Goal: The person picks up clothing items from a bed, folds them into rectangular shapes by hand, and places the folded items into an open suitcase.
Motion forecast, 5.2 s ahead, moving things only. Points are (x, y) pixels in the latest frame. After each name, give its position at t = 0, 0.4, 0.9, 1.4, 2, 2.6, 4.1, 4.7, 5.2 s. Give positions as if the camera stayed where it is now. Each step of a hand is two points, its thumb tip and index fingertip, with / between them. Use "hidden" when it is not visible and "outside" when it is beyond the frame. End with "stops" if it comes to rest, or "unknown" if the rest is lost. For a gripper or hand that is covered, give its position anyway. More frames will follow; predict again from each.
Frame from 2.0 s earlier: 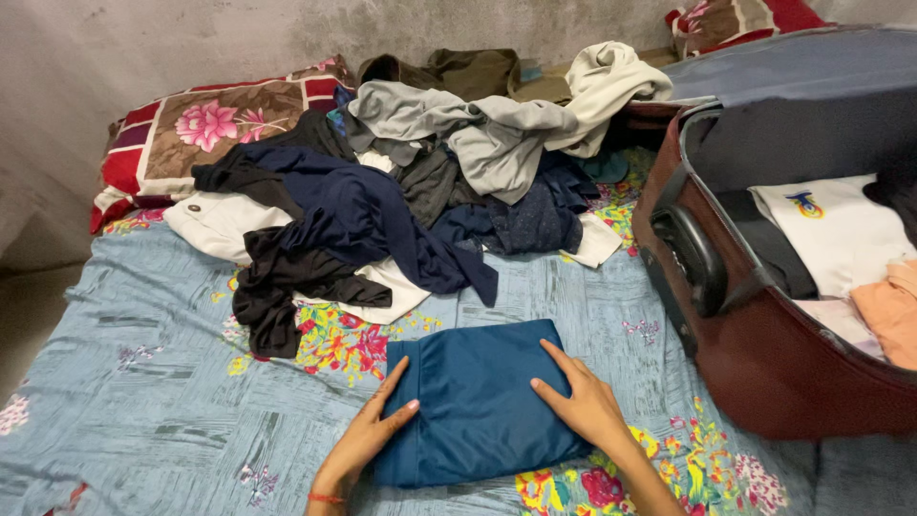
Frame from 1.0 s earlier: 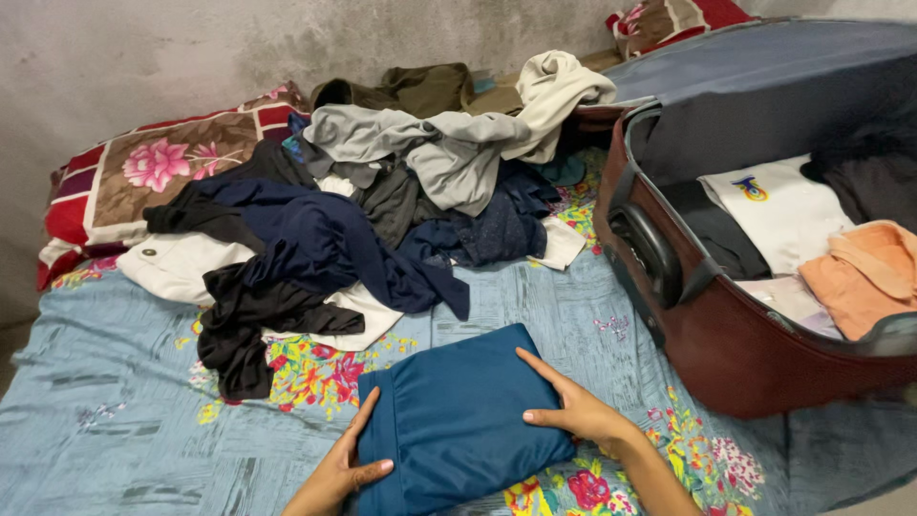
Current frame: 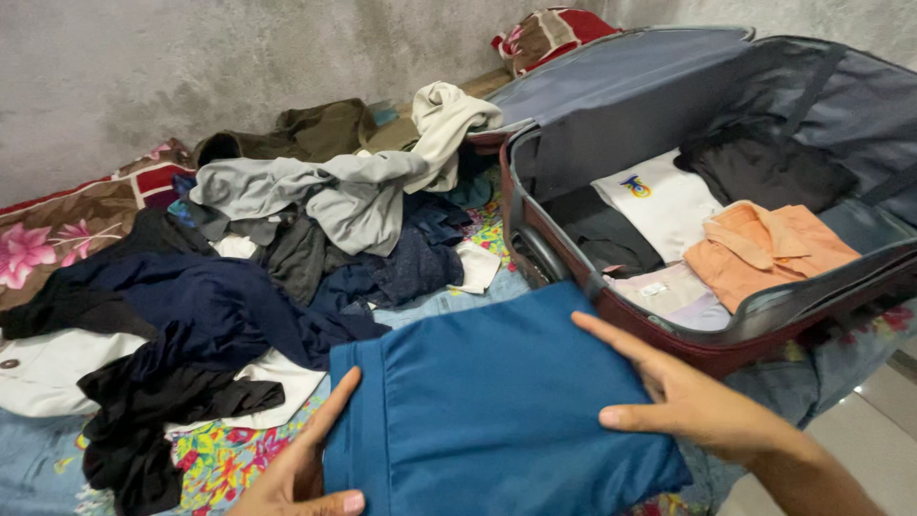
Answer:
folded teal-blue garment: (494, 409) (582, 348) (710, 229) (773, 187) (815, 201) (845, 232) (833, 250) (833, 241) (829, 249)
left hand: (362, 499)/(361, 382) (461, 394)/(446, 282) (612, 237)/(581, 171) (698, 195)/(649, 151) (784, 213)/(717, 166) (832, 256)/(761, 209) (830, 272)/(761, 227) (844, 274)/(850, 228) (832, 290)/(823, 254)
right hand: (602, 423)/(573, 322) (698, 342)/(672, 256) (797, 225)/(774, 162) (836, 180)/(822, 134) (870, 193)/(848, 151) (895, 211)/(834, 177) (897, 231)/(836, 202) (846, 221)/(827, 197) (861, 231)/(818, 197)

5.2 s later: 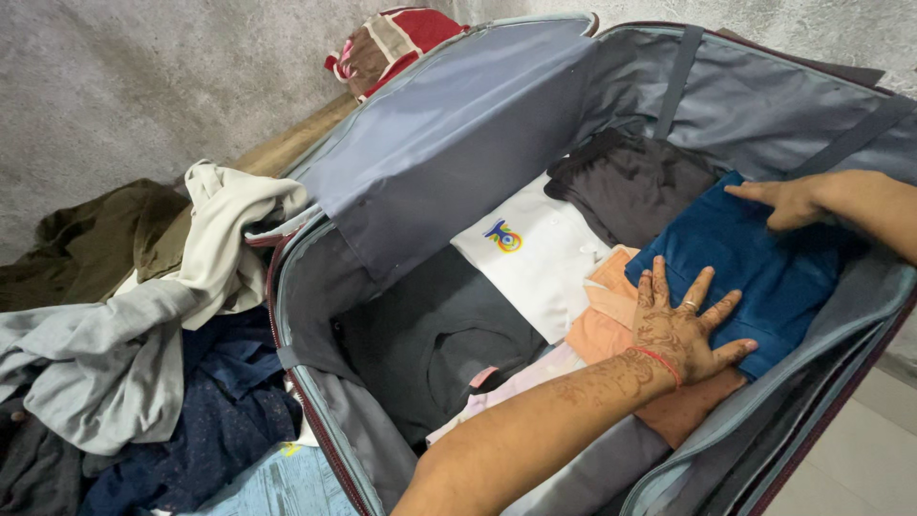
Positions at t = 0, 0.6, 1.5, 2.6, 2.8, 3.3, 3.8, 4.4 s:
folded teal-blue garment: (745, 265) (745, 271) (673, 271) (673, 271) (673, 271) hidden hidden hidden
light gray T-shirt with dark trim: (89, 358) (89, 358) (89, 358) (89, 358) (89, 358) (89, 358) (77, 413) (166, 515)
left hand: (755, 351)/(737, 294) (737, 350)/(719, 292) (520, 346)/(477, 284) (161, 425)/(82, 375) (154, 436)/(86, 395) (132, 434)/(70, 410) (127, 473)/(56, 456) outside
right hand: (776, 229)/(724, 190) (763, 231)/(728, 179) (579, 334)/(576, 258) (173, 460)/(137, 368) (158, 459)/(129, 380) (147, 375)/(116, 324) (151, 482)/(103, 474) outside

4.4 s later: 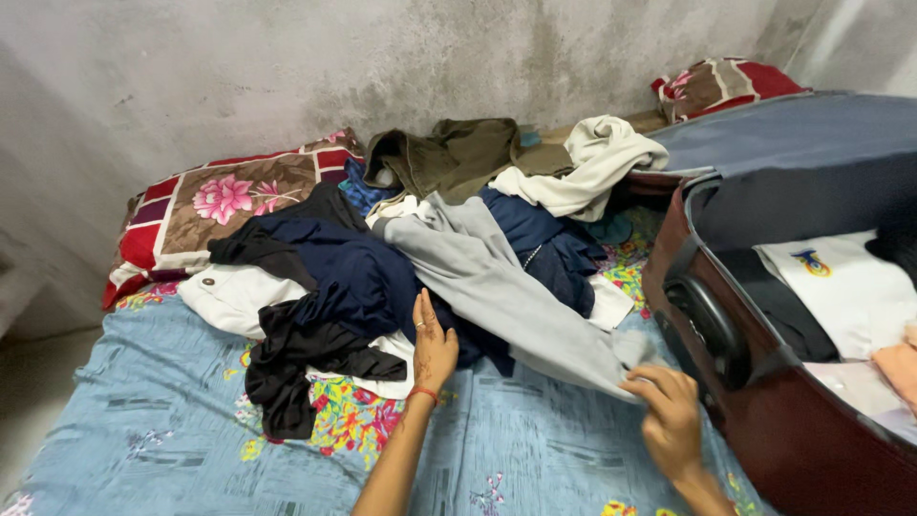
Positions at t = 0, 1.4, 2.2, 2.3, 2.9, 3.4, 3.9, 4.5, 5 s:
light gray T-shirt with dark trim: (502, 298) (523, 381) (513, 414) (513, 413) (503, 477) (519, 476) (496, 426) (494, 425) (473, 372)
left hand: (450, 329)/(419, 287) (426, 418)/(437, 401) (393, 476)/(412, 436) (383, 481)/(398, 442) outside (432, 402)/(424, 372) (331, 345)/(321, 333) (338, 340)/(329, 340) (331, 283)/(313, 274)
right hand: (654, 410)/(628, 386) (644, 500)/(643, 475) outside/(649, 480) outside/(650, 487) outside (595, 392)/(585, 369) (629, 321)/(630, 305) (607, 314)/(611, 311) (602, 248)/(602, 240)

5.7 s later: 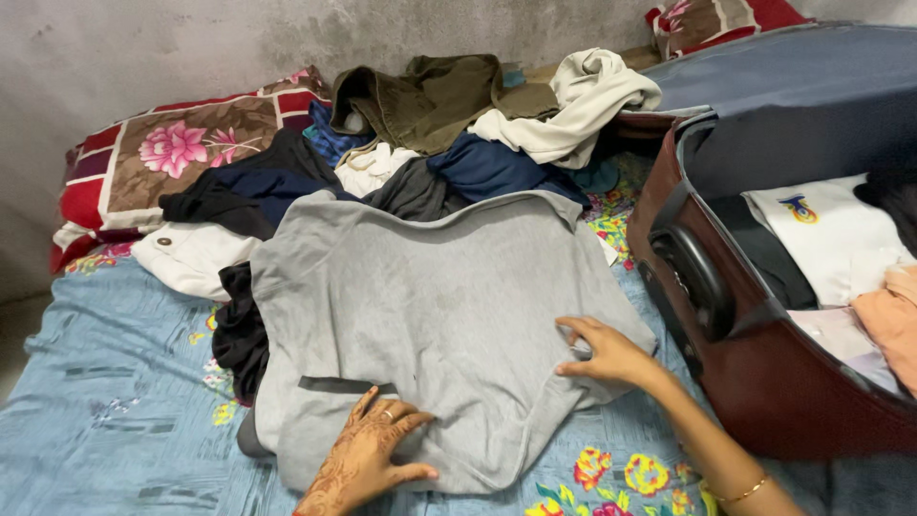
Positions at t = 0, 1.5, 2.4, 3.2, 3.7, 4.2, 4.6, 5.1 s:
light gray T-shirt with dark trim: (444, 337) (461, 393) (452, 396) (444, 390) (445, 388) (440, 387) stops
left hand: (435, 477)/(432, 416) (312, 486)/(297, 459) (182, 430)/(169, 420) (390, 414)/(365, 377) (425, 441)/(408, 393) (526, 451)/(512, 403) outside/(534, 457) outside/(512, 487)
right hand: (561, 372)/(558, 327) (585, 515)/(583, 482) outside (415, 469)/(411, 423) (572, 422)/(587, 374) (565, 437)/(588, 387) outside/(610, 444) (699, 511)/(659, 456)

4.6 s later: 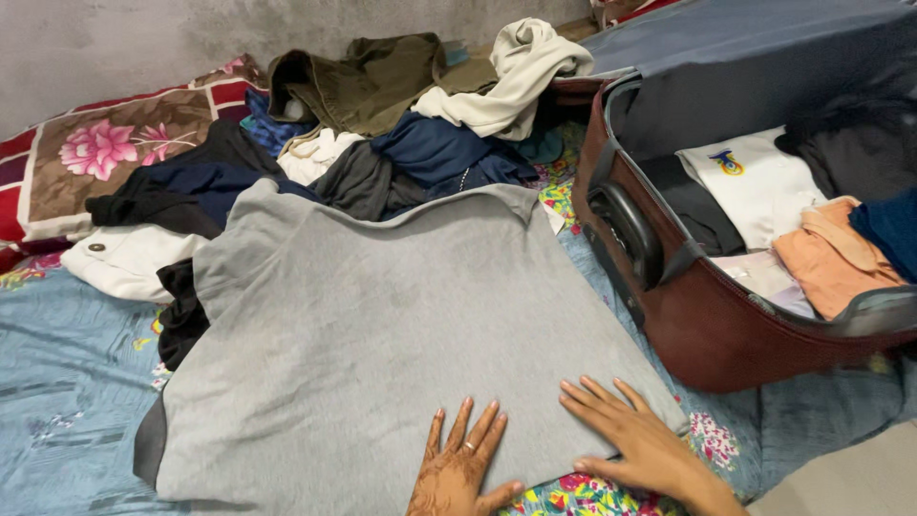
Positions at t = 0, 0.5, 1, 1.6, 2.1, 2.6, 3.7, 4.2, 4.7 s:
light gray T-shirt with dark trim: (394, 358) (399, 359) (401, 360) (388, 357) (385, 334) (380, 321) stops
left hand: (520, 489)/(497, 416) (479, 515)/(479, 448) (422, 508)/(406, 465) outside (285, 426)/(284, 403) (298, 375)/(281, 363) (424, 393)/(410, 345) (390, 436)/(374, 398) (374, 439)/(373, 408)
right hand: (577, 467)/(565, 393) (648, 445)/(610, 400) (660, 430)/(613, 399) (652, 399)/(623, 384) (613, 326)/(593, 311) (568, 286)/(560, 277) (528, 323)/(540, 281) (580, 333)/(575, 308) (588, 356)/(565, 335)

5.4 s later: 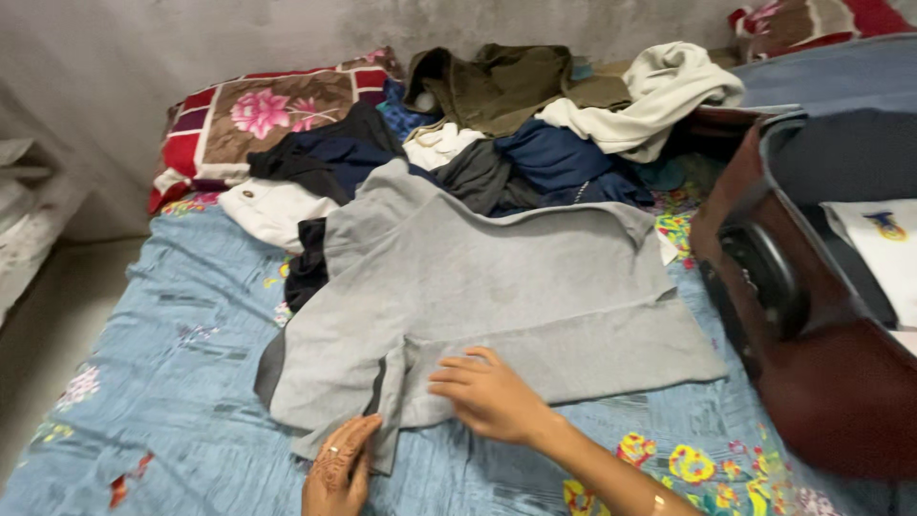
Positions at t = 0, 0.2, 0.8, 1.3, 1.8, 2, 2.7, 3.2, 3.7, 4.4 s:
light gray T-shirt with dark trim: (480, 315) (474, 310) (480, 305) (479, 303) (486, 301) (488, 302) (492, 299) (483, 314) (482, 305) (481, 318)
left hand: (366, 449)/(374, 420) (308, 480)/(334, 419) (307, 440)/(286, 414) (283, 422)/(269, 402) (289, 428)/(284, 409) (294, 437)/(291, 415) (373, 334)/(357, 307) (425, 321)/(399, 285) (462, 235)/(455, 202) (428, 224)/(423, 208)
right hand: (462, 409)/(432, 387) (413, 424)/(359, 408) (352, 352)/(345, 340) (340, 322)/(349, 293) (337, 309)/(337, 290) (339, 294)/(335, 283) (376, 298)/(368, 280) (527, 278)/(526, 249) (622, 227)/(627, 210) (669, 238)/(665, 228)

